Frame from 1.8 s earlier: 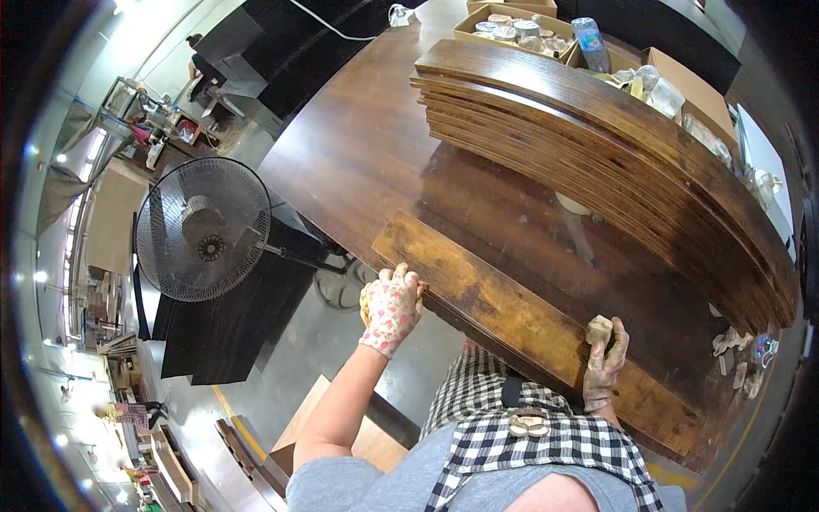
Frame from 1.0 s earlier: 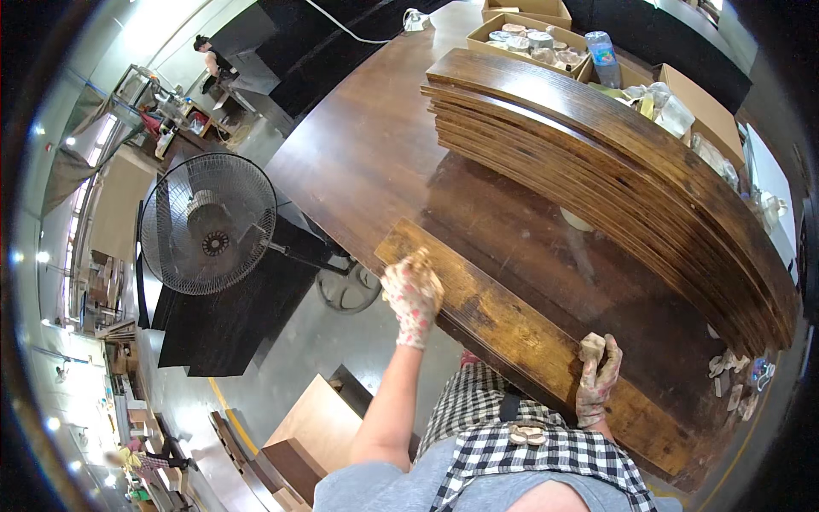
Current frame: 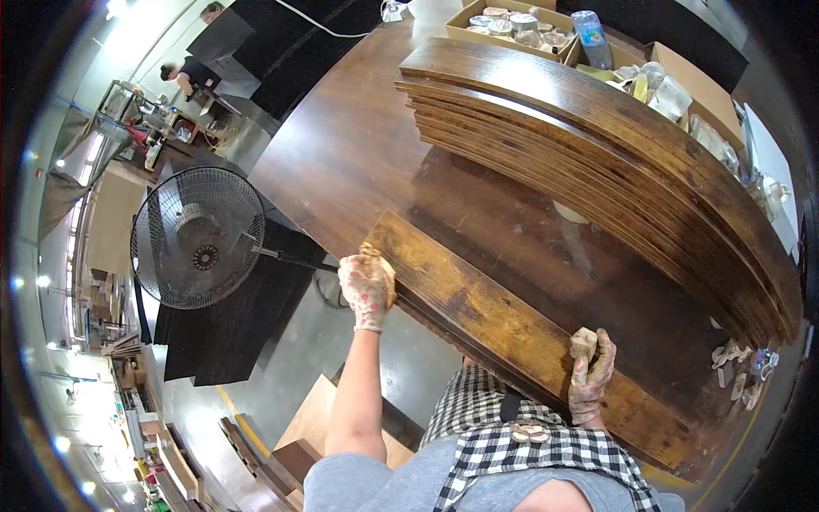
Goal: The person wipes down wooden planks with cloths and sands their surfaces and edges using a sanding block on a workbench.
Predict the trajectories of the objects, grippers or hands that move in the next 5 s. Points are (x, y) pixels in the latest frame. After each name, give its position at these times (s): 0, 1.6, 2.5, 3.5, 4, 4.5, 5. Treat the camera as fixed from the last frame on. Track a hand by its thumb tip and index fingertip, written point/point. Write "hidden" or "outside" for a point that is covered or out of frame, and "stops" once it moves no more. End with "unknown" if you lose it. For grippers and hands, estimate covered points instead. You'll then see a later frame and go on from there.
long brown wooden plank: (522, 335) (522, 335) (559, 375) (529, 351) (522, 338) stops
stained tan wiping cloth: (376, 271) (355, 213) (350, 247) (341, 246) (302, 252) (426, 233) (419, 256)
small beige wrapped filler block: (584, 343) (594, 345) (694, 447) (692, 463) (686, 413) (604, 364) (607, 364)
left hand: (374, 259)/(365, 260) (364, 209)/(357, 196) (357, 229)/(355, 223) (331, 221)/(335, 214) (291, 225)/(286, 217) (441, 263)/(444, 256) (424, 268)/(423, 255)
right hand: (581, 357)/(602, 332) (595, 351)/(612, 334) (698, 450)/(704, 451) (704, 476)/(708, 464) (688, 422)/(700, 415) (599, 374)/(622, 355) unknown

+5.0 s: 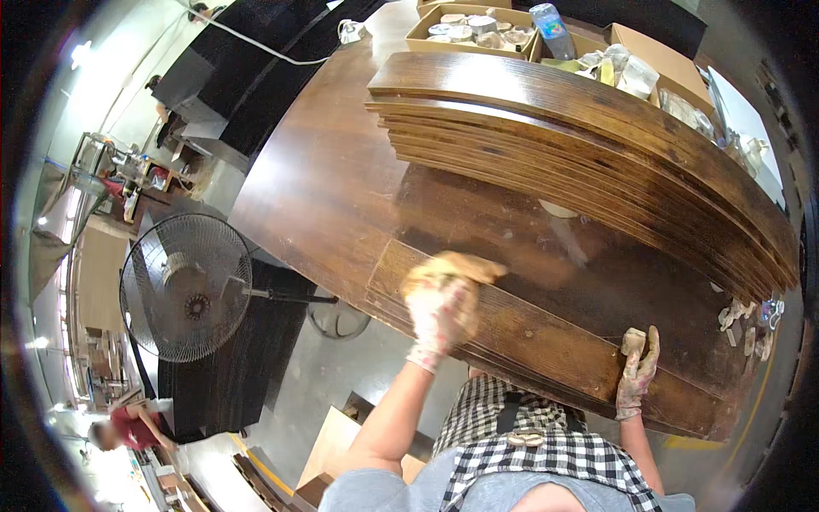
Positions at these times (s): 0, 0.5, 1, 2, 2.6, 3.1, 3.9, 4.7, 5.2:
stained tan wiping cloth: (450, 275) (402, 257) (418, 266) (657, 346) (678, 391) (644, 364) (591, 346) (566, 346) (510, 331)
small beige wrapped filler block: (637, 343) (638, 342) (638, 342) (712, 373) (711, 366) (640, 352) (573, 334) (547, 329) (492, 322)
gray sanding block: (735, 333) (735, 333) (735, 333) (735, 333) (735, 333) (711, 302) (706, 363) (648, 327) (581, 294)
left hand: (458, 286)/(454, 273) (405, 251)/(398, 242) (423, 246)/(418, 233) (659, 355)/(669, 337) (694, 385)/(692, 362) (639, 367)/(635, 337) (574, 347)/(569, 323) (550, 343)/(539, 316) (485, 338)/(492, 311)

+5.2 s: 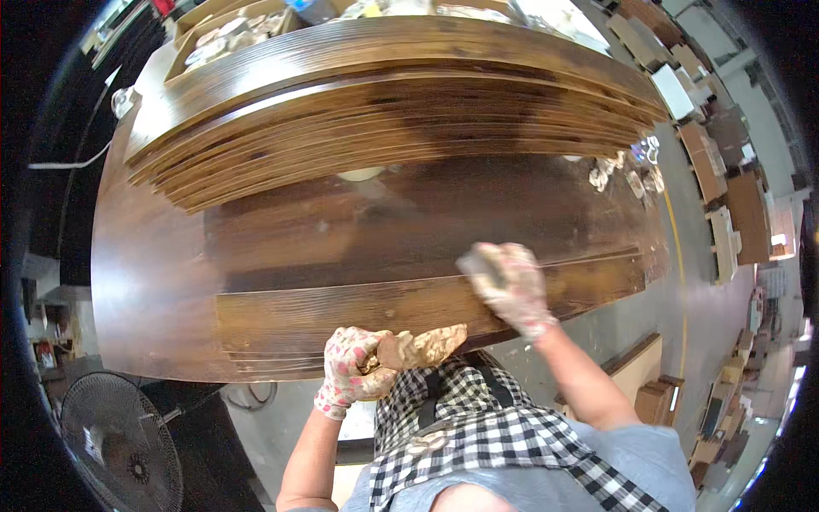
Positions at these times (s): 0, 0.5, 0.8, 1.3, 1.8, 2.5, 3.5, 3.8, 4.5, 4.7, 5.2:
stained tan wiping cloth: (420, 348) (378, 357) (346, 366) (356, 368) (347, 373) (390, 360) (379, 363) stops
small beige wrapped filler block: (394, 351) (356, 359) (371, 359) (377, 361) (369, 365) (379, 366) (366, 357) (364, 355) (366, 353) stops
gray sanding block: (473, 265) (416, 277) (246, 290) (220, 289) (327, 292) (365, 224) stops
left hand: (398, 371)/(386, 339) (360, 380)/(346, 345) (369, 383)/(360, 346) (372, 385)/(367, 346) (367, 388)/(362, 349) (380, 387)/(366, 352) (371, 378)/(352, 345) (368, 376)/(351, 344) (371, 376)/(352, 342) stops
right hand: (474, 273)/(480, 257) (423, 290)/(417, 257) (261, 303)/(249, 273) (233, 301)/(214, 277) (340, 312)/(325, 282) (373, 293)/(381, 289) (329, 290)/(341, 289) (307, 289)/(324, 285) (297, 286)/(313, 283) (284, 284)/(297, 279) (299, 294)/(312, 290)

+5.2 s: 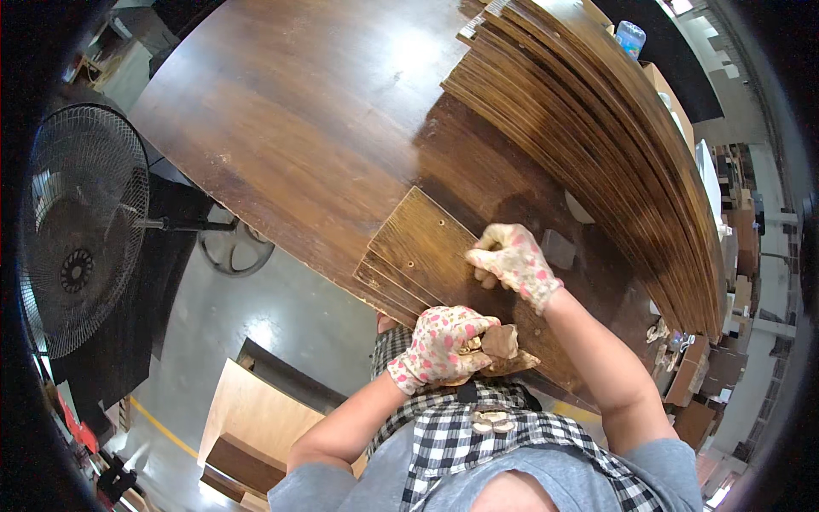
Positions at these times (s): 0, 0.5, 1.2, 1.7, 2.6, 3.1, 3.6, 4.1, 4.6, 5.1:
stained tan wiping cloth: (499, 361) (483, 363) (493, 361) (528, 341) (329, 174) (355, 203) (480, 313) (446, 313) (452, 319) (456, 324)
small beige wrapped filler block: (499, 340) (494, 339) (527, 314) (571, 330) (569, 330) (593, 331) (587, 300) (475, 238) (425, 208) (428, 214)
left hand: (485, 362)/(495, 324) (482, 363)/(488, 321) (519, 338)/(517, 293) (531, 312)/(532, 293) (368, 160)/(352, 145) (332, 168)/(347, 155) (503, 313)/(510, 267) (487, 352)/(503, 335) (498, 358)/(517, 341) (498, 368)/(510, 351)
right hand: (471, 252)/(478, 256) (493, 251)/(495, 232) (546, 327)/(533, 292) (578, 343)/(581, 316) (570, 341)/(586, 319) (600, 342)/(606, 318) (599, 306)/(592, 280) (474, 251)/(481, 213) (424, 221)/(429, 185) (425, 226)/(435, 188)

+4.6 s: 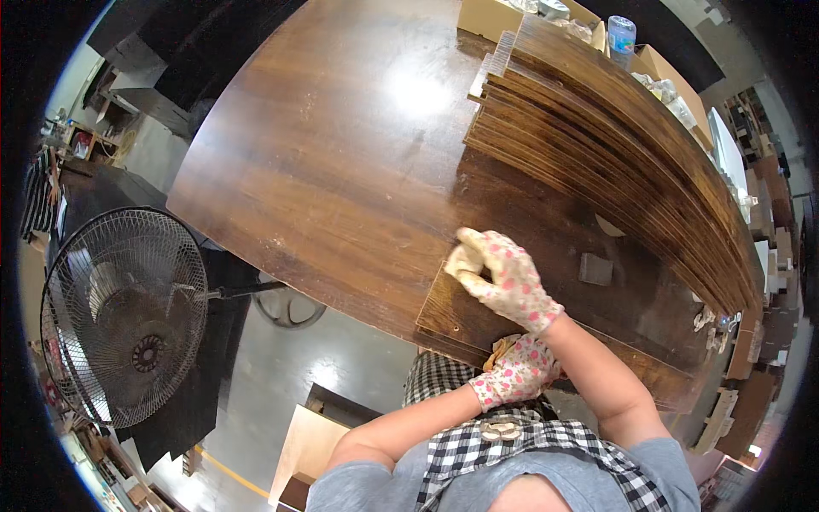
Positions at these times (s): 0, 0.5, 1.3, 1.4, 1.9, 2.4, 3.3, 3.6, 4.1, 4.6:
stained tan wiping cloth: (504, 351) (509, 354) (501, 357) (495, 358) (479, 368) (492, 356) (538, 361) (557, 360) (567, 377) (572, 380)
small beige wrapped filler block: (463, 261) (467, 265) (557, 304) (518, 295) (488, 281) (565, 311) (607, 336) (628, 342) (641, 365) (667, 376)
left hand: (549, 381)/(566, 362) (551, 389)/(561, 371) (537, 394)/(548, 385) (540, 388)/(551, 377) (518, 397)/(534, 382) (526, 393)/(537, 385) (559, 393)/(578, 379) (576, 384)/(591, 362) (577, 398)/(586, 381) (572, 398)/(585, 385)
right hand: (464, 272)/(463, 239) (466, 276)/(469, 240) (550, 308)/(566, 288) (512, 301)/(529, 274) (481, 289)/(492, 267) (562, 309)/(567, 308) (611, 332)/(610, 337) (628, 341)/(631, 340) (644, 365)/(642, 365) (670, 375)/(666, 376)

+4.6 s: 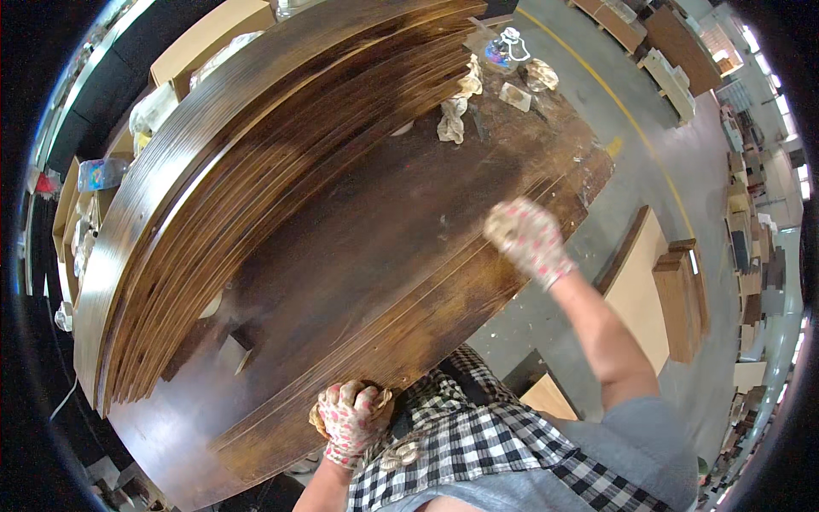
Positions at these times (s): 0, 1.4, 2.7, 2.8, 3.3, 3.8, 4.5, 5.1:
stained tan wiping cloth: (352, 407) (350, 408) (315, 440) (319, 444) (263, 438) (273, 450) (528, 171) (439, 320)
small beige wrapped filler block: (499, 228) (430, 285) (220, 432) (206, 462) (405, 272) (579, 159) (579, 177) (545, 249)
left hand: (385, 406)/(375, 392) (386, 403)/(373, 392) (359, 434)/(349, 420) (359, 437)/(339, 418) (248, 431)/(230, 419) (243, 437)/(243, 436) (557, 165)/(553, 156) (431, 305)/(428, 285)
right hand: (498, 225)/(499, 228) (428, 292)/(427, 287) (226, 443)/(220, 434) (212, 469)/(207, 461) (400, 277)/(411, 245) (582, 159)/(592, 152) (583, 181)/(593, 174) (535, 261)/(557, 227)

